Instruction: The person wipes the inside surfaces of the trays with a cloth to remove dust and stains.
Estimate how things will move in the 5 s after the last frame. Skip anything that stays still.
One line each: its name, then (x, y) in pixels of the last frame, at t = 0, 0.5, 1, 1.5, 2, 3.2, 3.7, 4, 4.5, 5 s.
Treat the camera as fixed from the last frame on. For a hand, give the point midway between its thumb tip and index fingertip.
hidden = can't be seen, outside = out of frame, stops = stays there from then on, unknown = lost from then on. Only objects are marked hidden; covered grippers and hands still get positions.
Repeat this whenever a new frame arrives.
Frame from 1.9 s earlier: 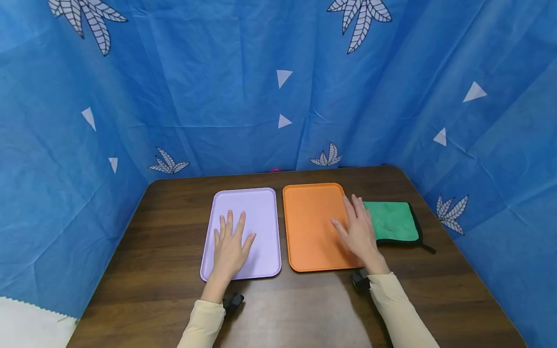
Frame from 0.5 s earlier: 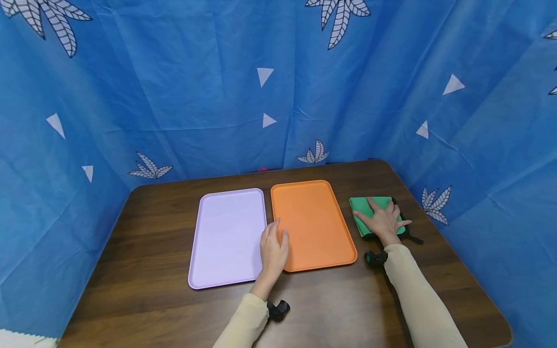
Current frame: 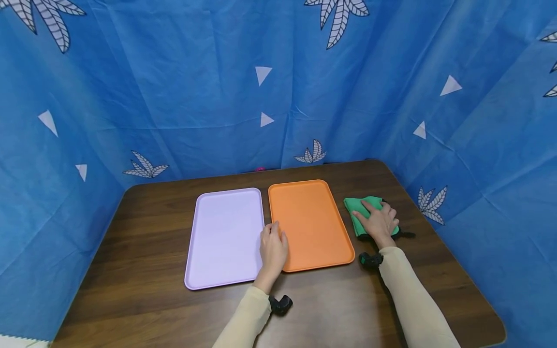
green cloth with black trim: (372, 217) (367, 217) (362, 212) (356, 206) (359, 201) (343, 177) (330, 181) (317, 184) (296, 192) (293, 190)
left hand: (280, 229) (274, 230) (273, 228) (277, 228) (273, 216) (274, 220) (276, 220) (276, 219) (276, 219) (271, 217)
right hand: (361, 207) (360, 209) (356, 203) (350, 197) (353, 189) (337, 158) (324, 161) (309, 164) (283, 175) (280, 173)

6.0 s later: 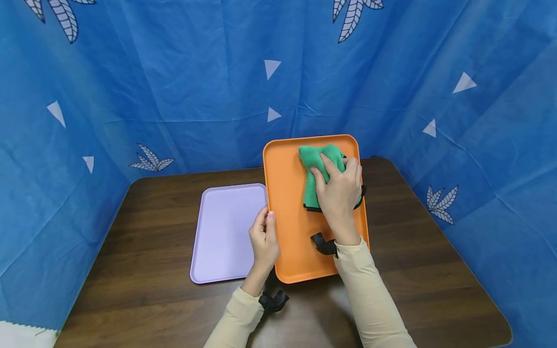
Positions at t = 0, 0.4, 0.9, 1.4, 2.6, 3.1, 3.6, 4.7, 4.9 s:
green cloth with black trim: (328, 178) (338, 177) (337, 180) (314, 189) (296, 199) (310, 195) (333, 192) (313, 200) (308, 203)
right hand: (316, 159) (330, 158) (329, 161) (303, 171) (281, 184) (298, 178) (324, 175) (303, 183) (296, 186)

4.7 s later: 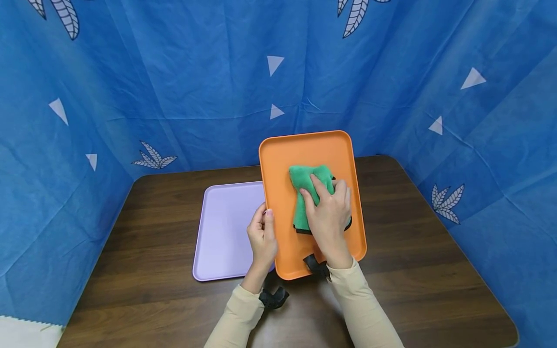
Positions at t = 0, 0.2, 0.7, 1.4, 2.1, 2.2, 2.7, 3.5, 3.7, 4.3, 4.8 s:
green cloth with black trim: (316, 199) (311, 202) (294, 213) (293, 213) (321, 206) (326, 205) (332, 205) (309, 215) (303, 218) (290, 226) (292, 224)
right hand: (306, 181) (298, 185) (280, 197) (278, 199) (311, 189) (316, 188) (325, 188) (296, 199) (290, 202) (273, 210) (276, 210)

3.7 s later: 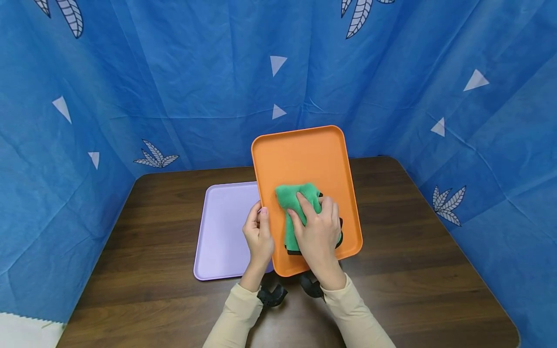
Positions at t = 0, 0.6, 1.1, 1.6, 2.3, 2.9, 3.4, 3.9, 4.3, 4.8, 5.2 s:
orange plastic tray: (307, 199) (309, 200) (308, 199) (304, 198) (301, 198) (299, 197) (299, 196) (297, 196) (296, 195) (292, 193) (290, 192)
green cloth with black trim: (305, 218) (291, 226) (294, 224) (315, 218) (331, 214) (312, 223) (296, 230) (288, 235) (292, 232) (312, 224) (328, 220)
left hand: (264, 205) (264, 205) (262, 205) (259, 204) (256, 203) (255, 202) (254, 202) (252, 202) (251, 201) (248, 202) (246, 202)
right hand: (292, 202) (275, 211) (278, 210) (301, 203) (321, 197) (299, 206) (280, 216) (270, 222) (276, 221) (298, 211) (317, 205)

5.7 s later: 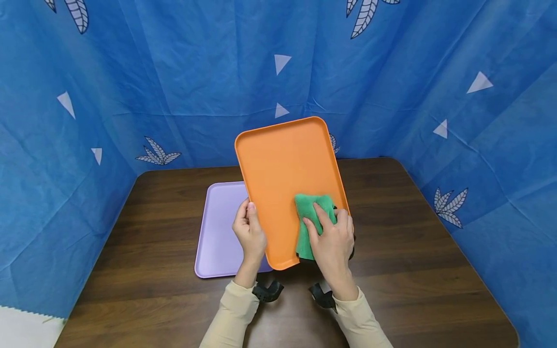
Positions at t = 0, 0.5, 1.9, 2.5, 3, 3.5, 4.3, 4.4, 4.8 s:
green cloth with black trim: (319, 227) (302, 237) (305, 244) (333, 233) (328, 236) (309, 245) (293, 263) stops
right hand: (309, 212) (288, 223) (287, 234) (320, 220) (317, 223) (297, 232) (269, 255) stops

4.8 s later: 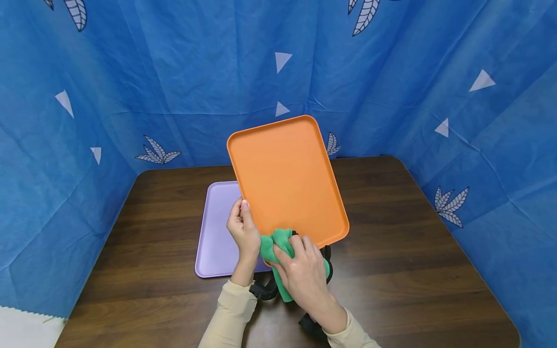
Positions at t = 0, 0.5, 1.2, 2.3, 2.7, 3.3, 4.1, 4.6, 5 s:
orange plastic tray: (288, 190) (290, 191) (291, 189) (289, 193) (289, 193) (299, 200) (334, 217) stops
green cloth with black trim: (293, 263) (296, 265) (310, 259) (355, 237) (374, 234) (402, 232) (395, 239) (394, 242) (390, 243)
left hand: (245, 200) (247, 201) (247, 203) (245, 199) (245, 200) (258, 204) (303, 208) (305, 213) (305, 218)
right hand: (268, 256) (271, 259) (291, 251) (344, 226) (366, 218) (405, 219) (400, 225) (398, 228) (393, 230)

